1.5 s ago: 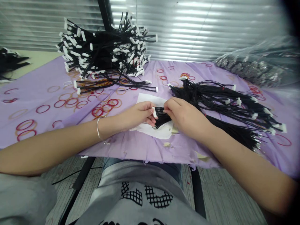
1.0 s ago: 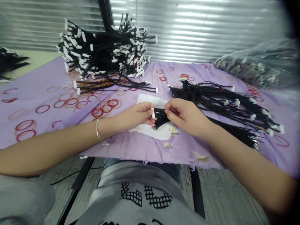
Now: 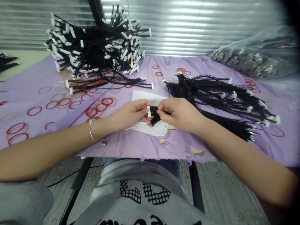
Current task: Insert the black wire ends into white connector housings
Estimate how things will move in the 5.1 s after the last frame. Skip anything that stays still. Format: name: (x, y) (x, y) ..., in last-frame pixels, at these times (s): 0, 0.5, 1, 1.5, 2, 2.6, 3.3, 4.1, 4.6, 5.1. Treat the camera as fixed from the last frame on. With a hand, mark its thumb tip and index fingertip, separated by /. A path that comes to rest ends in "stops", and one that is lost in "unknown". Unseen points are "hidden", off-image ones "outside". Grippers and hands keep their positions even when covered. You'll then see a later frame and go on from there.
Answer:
black wire harness with white connectors: (154, 110) (151, 110) (152, 108) (153, 109) (152, 109) (166, 102) (185, 92) (224, 87) hidden hidden
left hand: (151, 110)/(154, 112) (151, 111)/(154, 112) (149, 110)/(151, 108) (150, 112)/(153, 110) (149, 112)/(152, 110) (155, 101)/(155, 100) (172, 99)/(181, 91) (173, 134)/(170, 111) (145, 118)/(146, 100) (77, 90)/(82, 82)
right hand: (160, 113)/(161, 114) (155, 112)/(156, 112) (158, 120)/(157, 122) (160, 115)/(160, 116) (158, 112)/(159, 114) (189, 98)/(174, 89) (196, 98)/(187, 95) (252, 85)/(241, 83) (177, 95)/(176, 79) (187, 105)/(183, 95)

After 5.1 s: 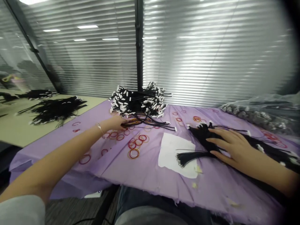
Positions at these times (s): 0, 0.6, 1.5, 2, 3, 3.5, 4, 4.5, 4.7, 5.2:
black wire harness with white connectors: (141, 121) (145, 113) (150, 98) (195, 137) (181, 142) (179, 137) (182, 141) (183, 144) stops
left hand: (127, 128)/(130, 123) (124, 96)/(119, 95) (122, 114)/(122, 112) (182, 137)/(184, 135) (179, 146)/(181, 143) (179, 141)/(178, 136) (186, 144)/(186, 140) (190, 148)/(189, 144) stops
right hand: (213, 151)/(207, 142) (204, 146)/(195, 132) (181, 102)/(185, 107) (222, 134)/(224, 135) (193, 158)/(192, 159) (193, 148)/(189, 147) (194, 146)/(194, 150) (195, 147)/(196, 152) stops

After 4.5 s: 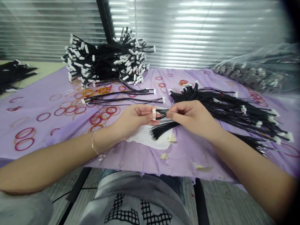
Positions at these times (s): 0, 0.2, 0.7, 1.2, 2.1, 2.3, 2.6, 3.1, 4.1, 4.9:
black wire harness with white connectors: (160, 113) (161, 114) (161, 114) (160, 115) (160, 114) (159, 113) (160, 107) (159, 110) (158, 112) (159, 113)
left hand: (161, 117)/(162, 112) (160, 118)/(162, 114) (161, 119)/(162, 115) (161, 119)/(163, 115) (158, 115)/(159, 115) (157, 114)/(159, 114) (156, 110)/(157, 107) (156, 111)/(156, 108) (156, 114)/(157, 111) (156, 115)/(159, 113)
right hand: (169, 115)/(170, 121) (168, 115)/(170, 121) (169, 117)/(169, 121) (167, 117)/(166, 121) (163, 116)/(160, 118) (162, 115)/(160, 117) (169, 108)/(166, 105) (163, 129)/(163, 130) (166, 116)/(166, 119) (168, 116)/(168, 121)

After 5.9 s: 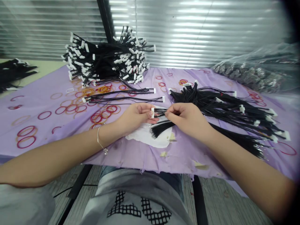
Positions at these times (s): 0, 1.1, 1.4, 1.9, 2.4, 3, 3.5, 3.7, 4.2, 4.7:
right hand: (168, 115)/(168, 120) (168, 116)/(168, 121) (167, 116)/(167, 121) (166, 116)/(164, 120) (166, 114)/(165, 118) (163, 117)/(161, 120) (164, 115)/(162, 114) (164, 119)/(160, 118) (163, 122)/(159, 122) (166, 119)/(166, 123)

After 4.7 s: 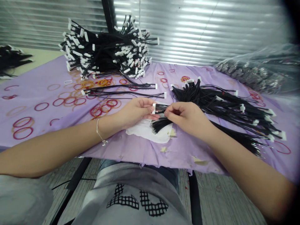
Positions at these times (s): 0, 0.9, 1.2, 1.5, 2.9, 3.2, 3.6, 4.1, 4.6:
black wire harness with white connectors: (160, 108) (160, 108) (160, 108) (160, 108) (158, 106) (158, 107) (158, 108) (157, 109) (168, 103)
left hand: (156, 109)/(159, 108) (157, 110)/(159, 108) (157, 111)/(159, 109) (157, 110)/(158, 109) (154, 107)/(156, 106) (154, 107)/(155, 106) (154, 109)/(156, 108) (153, 111)/(156, 109) (160, 105)/(164, 105)
right hand: (168, 115)/(168, 119) (169, 114)/(167, 117) (169, 114)/(166, 117) (168, 114)/(166, 117) (164, 117)/(162, 112) (163, 119)/(162, 121) (167, 113)/(166, 115) (162, 115)/(161, 116) (171, 107)/(172, 106)

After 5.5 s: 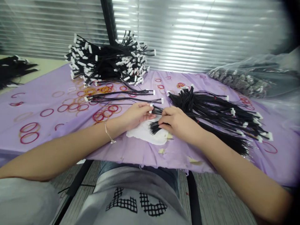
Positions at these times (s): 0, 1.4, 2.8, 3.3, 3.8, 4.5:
black wire harness with white connectors: (158, 110) (154, 116) (155, 118) stops
left hand: (155, 109)/(153, 109) (153, 118)/(156, 116) (155, 120)/(158, 119) stops
right hand: (161, 126)/(159, 126) (159, 120)/(161, 122) (162, 121)/(161, 123) (162, 120)/(161, 123) (158, 119)/(159, 123) (157, 119)/(158, 122)

